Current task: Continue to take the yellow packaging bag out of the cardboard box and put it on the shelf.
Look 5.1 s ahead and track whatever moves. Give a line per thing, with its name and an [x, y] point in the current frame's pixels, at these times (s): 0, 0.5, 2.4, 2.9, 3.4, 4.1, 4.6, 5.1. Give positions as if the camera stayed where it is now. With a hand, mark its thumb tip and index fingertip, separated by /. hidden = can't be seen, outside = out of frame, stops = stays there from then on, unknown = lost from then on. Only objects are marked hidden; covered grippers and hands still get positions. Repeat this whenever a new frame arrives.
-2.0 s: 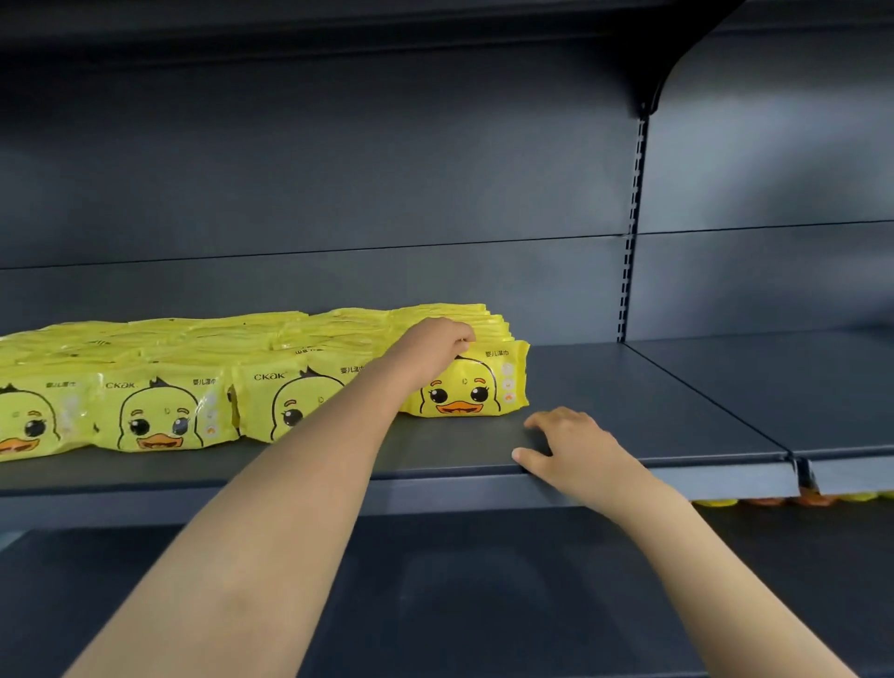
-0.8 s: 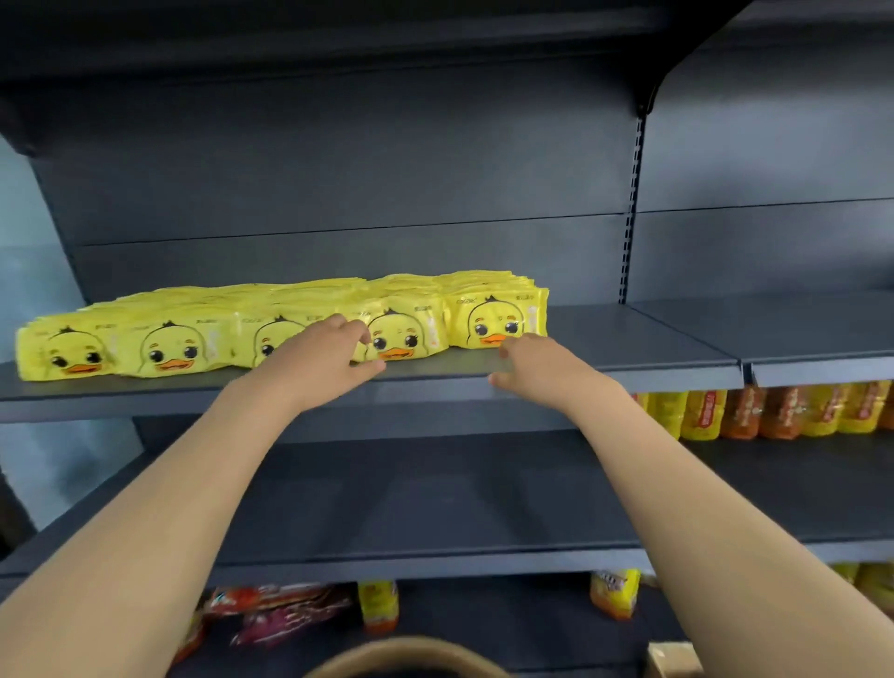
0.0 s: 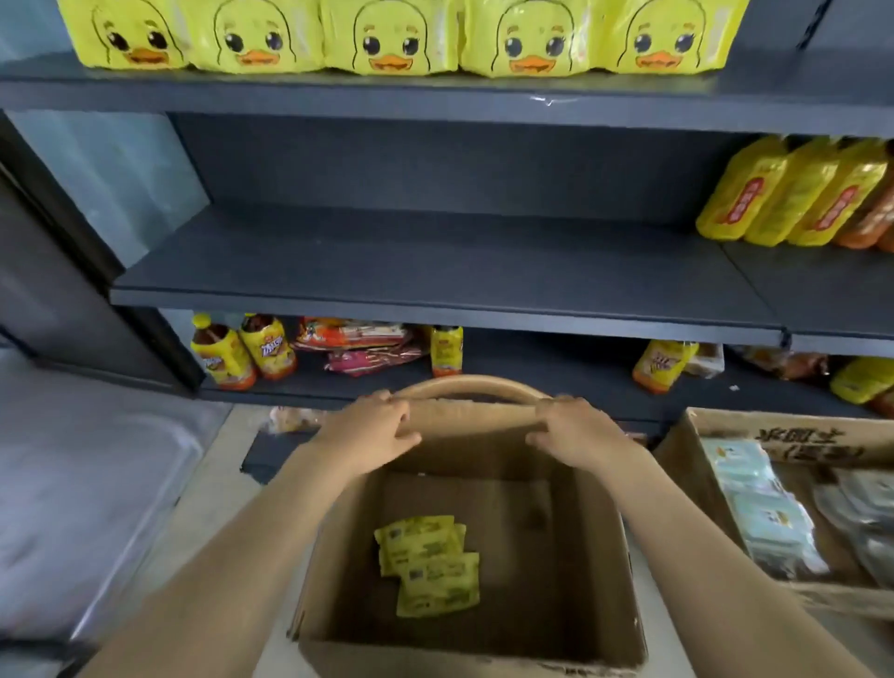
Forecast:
yellow duck wipes pack: [439, 583] [439, 583] [495, 572] [501, 575] [502, 578] [502, 527] [625, 435] [800, 155]
yellow duck wipes pack: [416, 540] [416, 540] [428, 536] [429, 542] [444, 509] [420, 509] [457, 422] [534, 125]
left hand: [423, 428]/[411, 412] [426, 545]/[415, 538] [409, 503]/[412, 530] [427, 540]/[428, 534] [440, 509]/[437, 517] [415, 494]/[413, 490] [463, 388]/[455, 402] [560, 50]/[550, 63]
right hand: [526, 430]/[534, 414] [510, 551]/[512, 543] [500, 573]/[502, 559] [507, 571]/[513, 564] [509, 569]/[514, 561] [520, 515]/[512, 504] [617, 409]/[619, 409] [770, 133]/[781, 126]

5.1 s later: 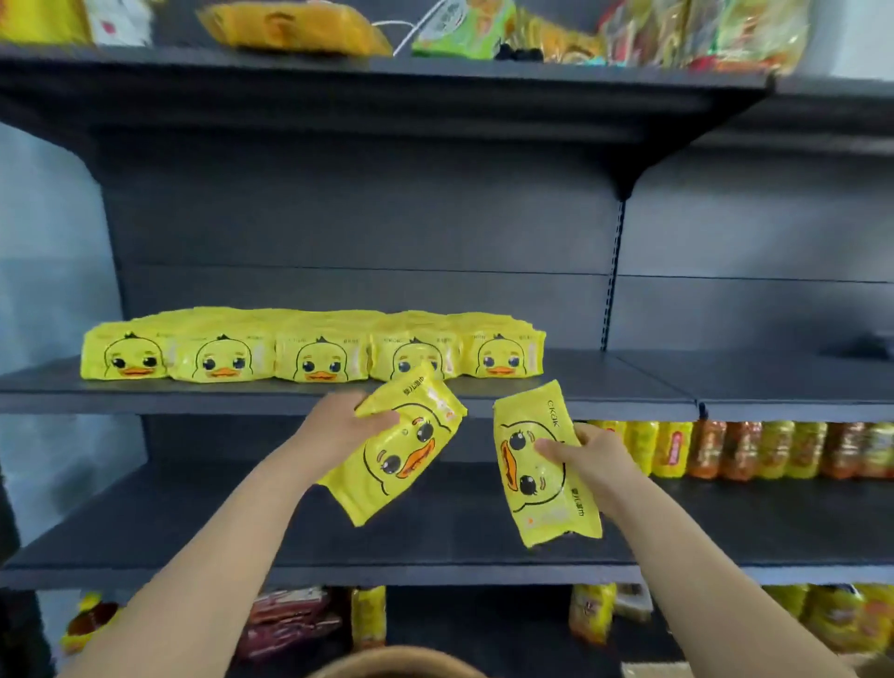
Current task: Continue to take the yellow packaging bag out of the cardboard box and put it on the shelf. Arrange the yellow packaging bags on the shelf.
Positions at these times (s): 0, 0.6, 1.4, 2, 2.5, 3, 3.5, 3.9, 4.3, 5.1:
yellow duck wipes pack: [545, 463] [519, 364] [507, 357] hidden hidden hidden hidden hidden hidden hidden
yellow duck wipes pack: [394, 443] [405, 370] [419, 364] [495, 366] [496, 365] [498, 359] stops
left hand: [400, 410]/[397, 414] [426, 337]/[413, 342] [448, 339]/[434, 339] [516, 345]/[505, 331] [501, 370]/[495, 336] [470, 348]/[461, 331] [296, 477]/[293, 462] outside outside outside
right hand: [533, 446]/[540, 440] [504, 356]/[504, 332] [484, 359]/[484, 325] [546, 358]/[552, 334] [537, 360]/[541, 343] [528, 350]/[537, 335] [426, 479]/[446, 449] outside/[400, 673] outside outside

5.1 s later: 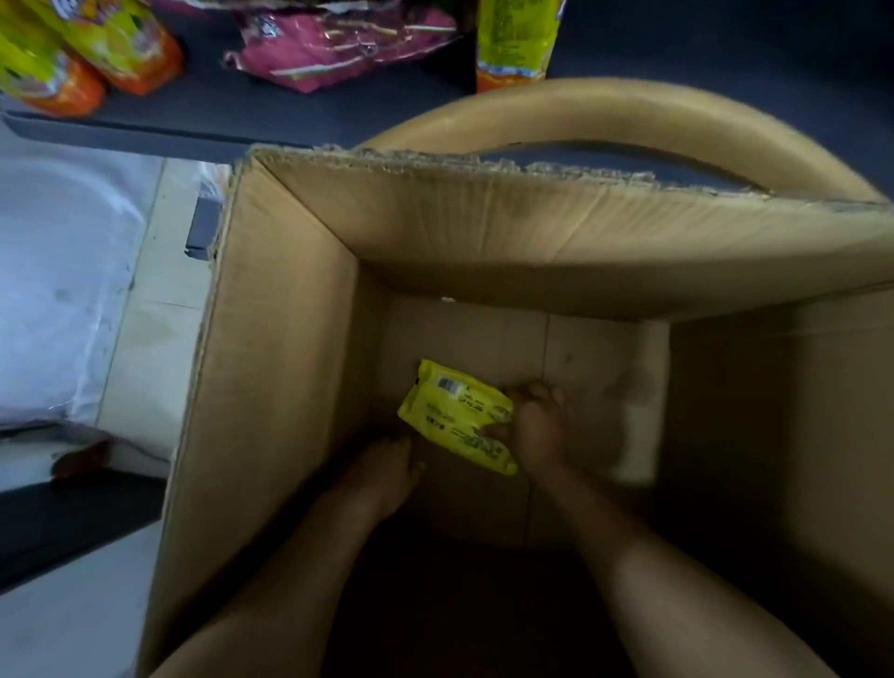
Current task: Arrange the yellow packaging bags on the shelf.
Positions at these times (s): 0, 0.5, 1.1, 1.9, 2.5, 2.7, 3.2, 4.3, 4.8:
yellow duck wipes pack: [460, 415] [528, 393] [570, 435] outside hidden hidden hidden hidden hidden
left hand: [420, 454]/[405, 449] [437, 449]/[424, 446] [448, 432]/[434, 436] [596, 519]/[542, 448] unknown
right hand: [477, 428]/[500, 396] [577, 363]/[579, 383] [582, 435]/[630, 429] outside unknown

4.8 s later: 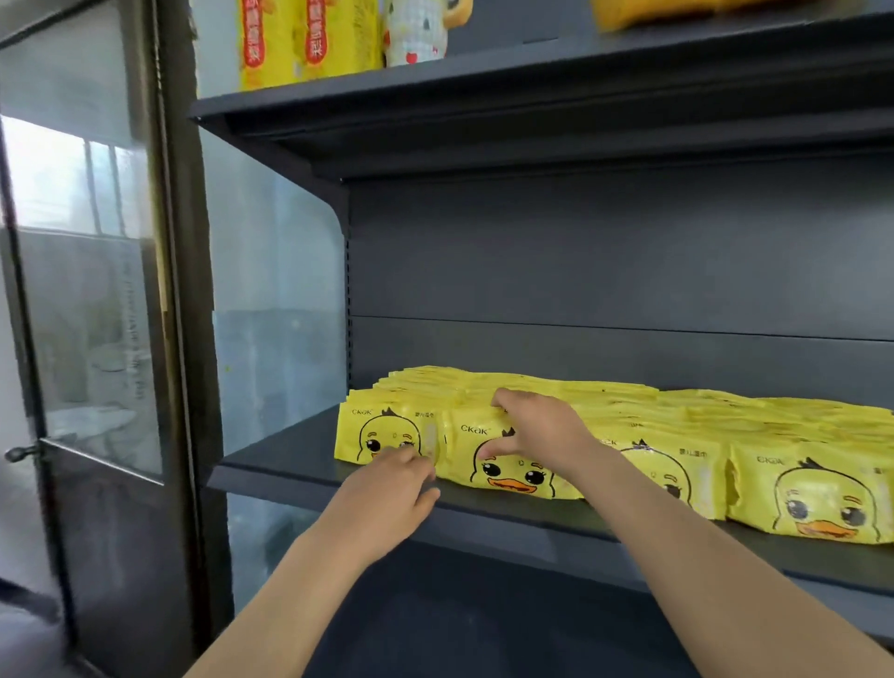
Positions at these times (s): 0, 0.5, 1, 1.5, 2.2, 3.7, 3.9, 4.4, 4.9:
yellow duck wipes pack: [514, 452] [491, 452] [507, 455] [502, 447] [499, 448] [490, 450] stops
left hand: [444, 476]/[440, 465] [472, 460]/[463, 386] [491, 479]/[501, 391] [481, 480]/[496, 389] [486, 474]/[501, 391] [382, 446]/[389, 380] [385, 446]/[394, 379] [369, 448]/[387, 384] [390, 425]/[395, 391]
right hand: [473, 450]/[495, 404] [490, 505]/[517, 429] [520, 526]/[545, 449] [507, 490]/[537, 413] [502, 473]/[529, 391] [395, 444]/[424, 376] [398, 470]/[445, 403] [385, 450]/[416, 379] [465, 416]/[496, 372]

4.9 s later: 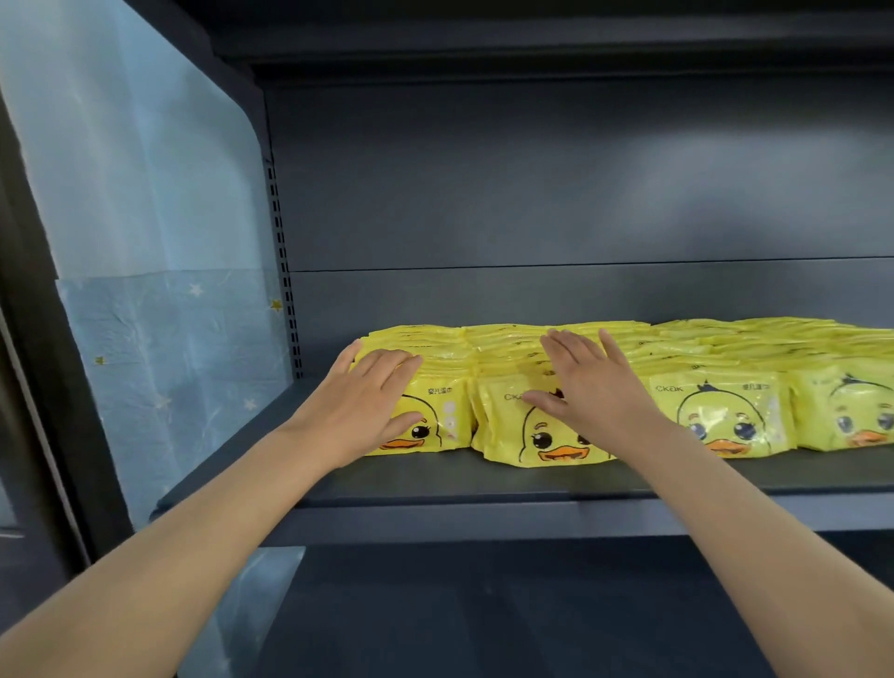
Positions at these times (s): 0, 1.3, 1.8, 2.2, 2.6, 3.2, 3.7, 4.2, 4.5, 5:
yellow duck wipes pack: [552, 419] [552, 419] [552, 419] [546, 414] [538, 413] [550, 414] [530, 416] stops
left hand: [418, 410]/[404, 365] [696, 431]/[654, 353] [679, 437]/[652, 353] [587, 442]/[590, 357] [589, 433]/[591, 363] [666, 409]/[633, 369] [867, 436]/[849, 327] [818, 433]/[819, 327] [829, 432]/[827, 323] outside
right hand: [520, 385]/[540, 325] [731, 468]/[727, 369] [713, 430]/[722, 333] [682, 432]/[685, 344] [678, 427]/[683, 344] [771, 421]/[756, 360] [874, 433]/[856, 337] [843, 426]/[834, 335] [854, 425]/[846, 330] outside

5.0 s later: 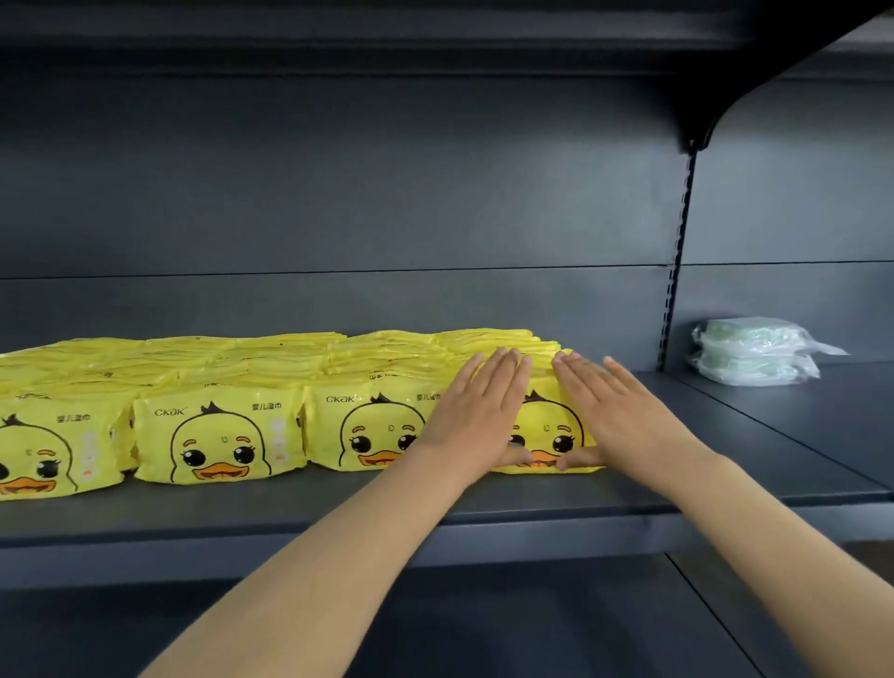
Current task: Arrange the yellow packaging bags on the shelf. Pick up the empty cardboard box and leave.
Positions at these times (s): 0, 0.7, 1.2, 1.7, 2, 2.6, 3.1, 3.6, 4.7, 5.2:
yellow duck wipes pack: [538, 426] [529, 414] [523, 413] [538, 409] [538, 409] [538, 409] hidden hidden hidden hidden
left hand: [543, 442]/[527, 338] [537, 440]/[524, 341] [418, 443]/[409, 380] outside unknown
right hand: [559, 485]/[577, 387] [539, 442]/[546, 343] [529, 441]/[544, 389] outside/[470, 574] outside unknown

